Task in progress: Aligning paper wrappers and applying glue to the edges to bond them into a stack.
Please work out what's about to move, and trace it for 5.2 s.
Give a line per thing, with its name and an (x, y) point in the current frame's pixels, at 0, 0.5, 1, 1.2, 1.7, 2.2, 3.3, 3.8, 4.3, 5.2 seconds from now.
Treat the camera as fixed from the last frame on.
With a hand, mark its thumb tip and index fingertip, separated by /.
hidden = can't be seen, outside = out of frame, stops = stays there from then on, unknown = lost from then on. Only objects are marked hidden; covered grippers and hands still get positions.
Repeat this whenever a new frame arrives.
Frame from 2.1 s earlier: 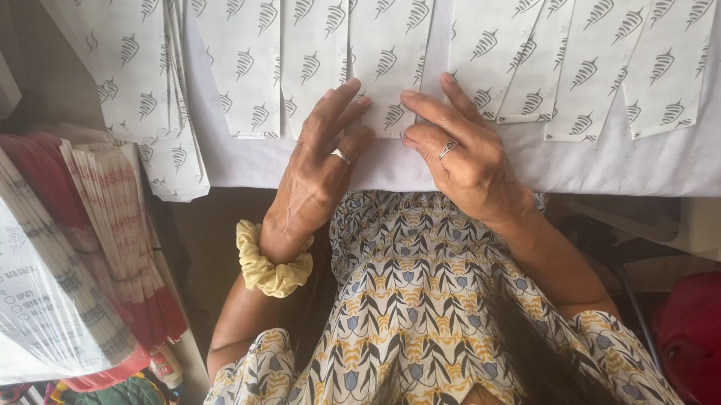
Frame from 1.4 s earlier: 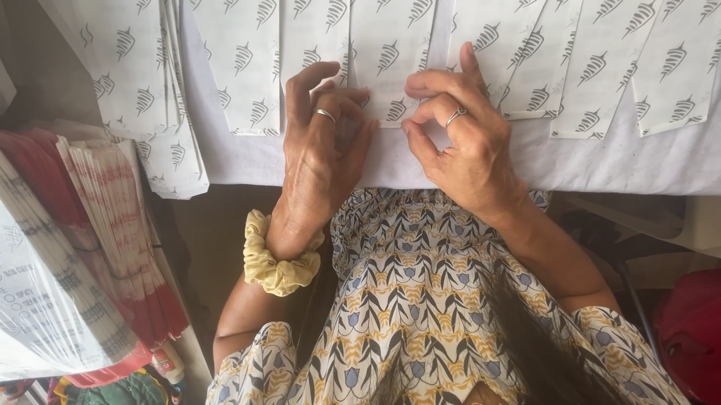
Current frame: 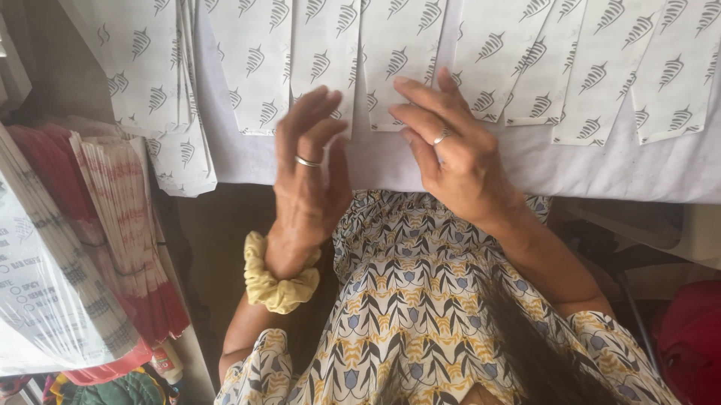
white leaf-print paper wrapper: (324, 54) (324, 68) (333, 68) (334, 69) (337, 71) (336, 69) (344, 43) stops
white leaf-print paper wrapper: (255, 63) (255, 63) (255, 63) (255, 63) (255, 63) (255, 63) (255, 63) (271, 78) stops
left hand: (338, 132)/(343, 120) (304, 133)/(299, 116) (319, 135)/(315, 131) (317, 131)/(312, 124) (321, 120)/(309, 134) (309, 121)/(293, 113) (234, 140)/(230, 120) (255, 136)/(254, 141) (247, 124)/(253, 129) (232, 128)/(215, 109)
right hand: (402, 126)/(395, 108) (341, 145)/(341, 131) (354, 129)/(362, 130) (354, 119)/(359, 130) (355, 117)/(363, 131) (361, 113)/(362, 110) (309, 135)/(303, 120) (286, 141)/(289, 129) (289, 123)/(296, 133) (296, 119)/(282, 112)

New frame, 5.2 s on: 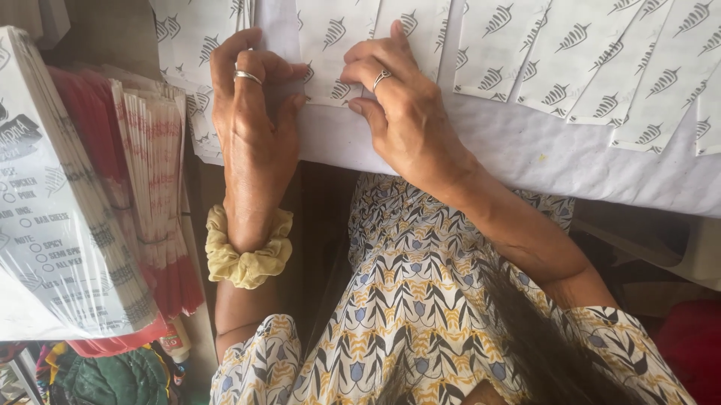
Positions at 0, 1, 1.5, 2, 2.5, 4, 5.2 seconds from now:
white leaf-print paper wrapper: (336, 47) (334, 3) (334, 3) (334, 3) outside hidden hidden
stack of leaf-print paper wrappers: (639, 68) (639, 68) (639, 68) (639, 68) (635, 27) (647, 39) (647, 45)
left hand: (286, 98)/(280, 74) (327, 108)/(322, 88) (435, 143)/(423, 152) (324, 152)/(381, 138) outside (533, 84)/outside (584, 104)/(534, 33)
right hand: (353, 96)/(347, 85) (391, 113)/(390, 85) (484, 165)/(510, 155) (630, 197)/(616, 192) (665, 63)/outside (688, 93)/outside (642, 58)/outside

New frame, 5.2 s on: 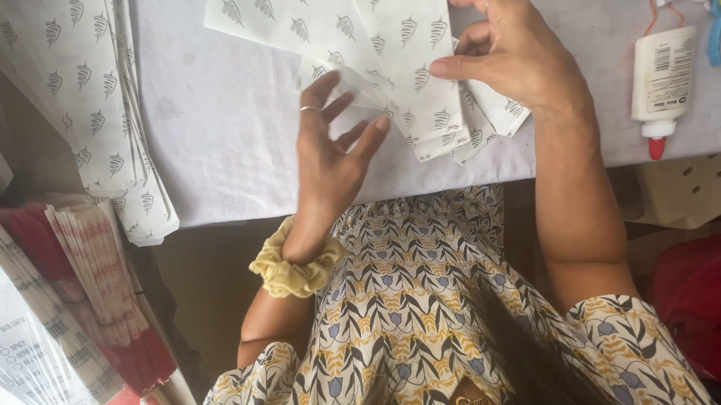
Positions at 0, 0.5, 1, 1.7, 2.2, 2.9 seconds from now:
stack of leaf-print paper wrappers: (411, 65) (402, 67) (369, 53) (358, 83) (434, 96) (446, 70)
left hand: (385, 120)/(339, 78) (402, 118)/(368, 81) (369, 77)/(368, 84) (313, 105)/(275, 55) (373, 98)/(346, 37) (376, 73)/(357, 44)
right hand: (432, 70)/outside (433, 92)/outside (472, 85)/(436, 3) (477, 83)/(458, 58) (511, 100)/(564, 32) (557, 79)/(568, 77)

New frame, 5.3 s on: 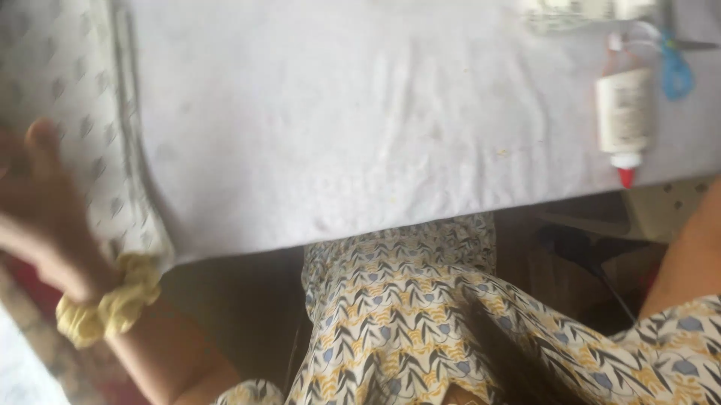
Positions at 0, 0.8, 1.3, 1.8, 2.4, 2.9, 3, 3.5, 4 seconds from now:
white leaf-print paper wrapper: hidden (233, 120) (372, 89) (424, 72) (427, 74) (430, 99) (430, 99) (427, 103) (427, 105)
white leaf-print paper wrapper: hidden hidden hidden (379, 67) (370, 55) (359, 98) stops
left hand: (36, 122)/(34, 155) (291, 109)/(229, 76) (330, 139)/(331, 102) (350, 144)/(349, 104) (343, 147)/(352, 129) (341, 148)/(330, 169) (368, 167)/(343, 172) (422, 173)/(429, 156) (427, 170)/(422, 165)

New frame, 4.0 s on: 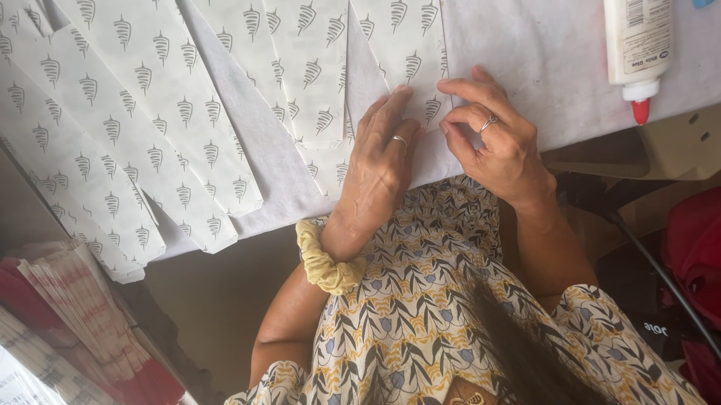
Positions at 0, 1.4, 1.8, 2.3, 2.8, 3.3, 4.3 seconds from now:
white leaf-print paper wrapper: (408, 51) (469, 44) stops
white leaf-print paper wrapper: (312, 68) (400, 52) (409, 58) (399, 63) (399, 63) (403, 52) (410, 51)
white leaf-print paper wrapper: hidden (337, 98) (337, 98) (337, 98) (337, 98) (337, 98) (294, 91)
white leaf-print paper wrapper: hidden (280, 74) (280, 74) (280, 74) (280, 74) (280, 74) (230, 65)
left hand: (418, 131)/(411, 126) (410, 123)/(441, 83) (423, 136)/(436, 110) (407, 143)/(410, 129) (415, 119)/(410, 114) (405, 126)/(431, 94) (285, 129)/(285, 92)
right hand: (445, 115)/(448, 122) (468, 94)/(464, 76) (454, 126)/(457, 108) (433, 131)/(438, 122) (429, 115)/(439, 114) (470, 102)/(472, 83) (427, 117)/(427, 104)

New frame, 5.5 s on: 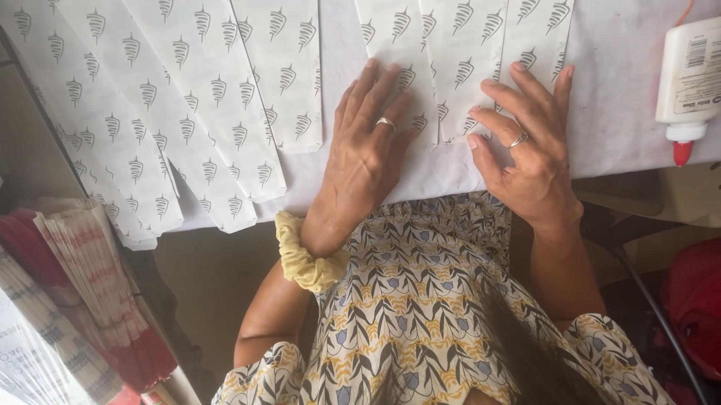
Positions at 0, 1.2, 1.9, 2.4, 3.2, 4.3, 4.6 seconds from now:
white leaf-print paper wrapper: (287, 70) (287, 70) (340, 58) (340, 68) (345, 81) (350, 75) (350, 75)
white leaf-print paper wrapper: (220, 90) (220, 90) (220, 90) (220, 90) (220, 90) (280, 98) (279, 99)
left hand: (403, 123)/(410, 95) (378, 141)/(396, 128) (346, 152)/(373, 107) (355, 162)/(353, 140) (330, 148)/(343, 137) (303, 164)/(294, 144) (300, 161)/(294, 148)
right hand: (470, 130)/(473, 115) (425, 138)/(424, 135) (433, 136)/(410, 129) (365, 165)/(366, 143) (370, 142)/(370, 142) (327, 165)/(315, 151) (311, 160)/(317, 158)

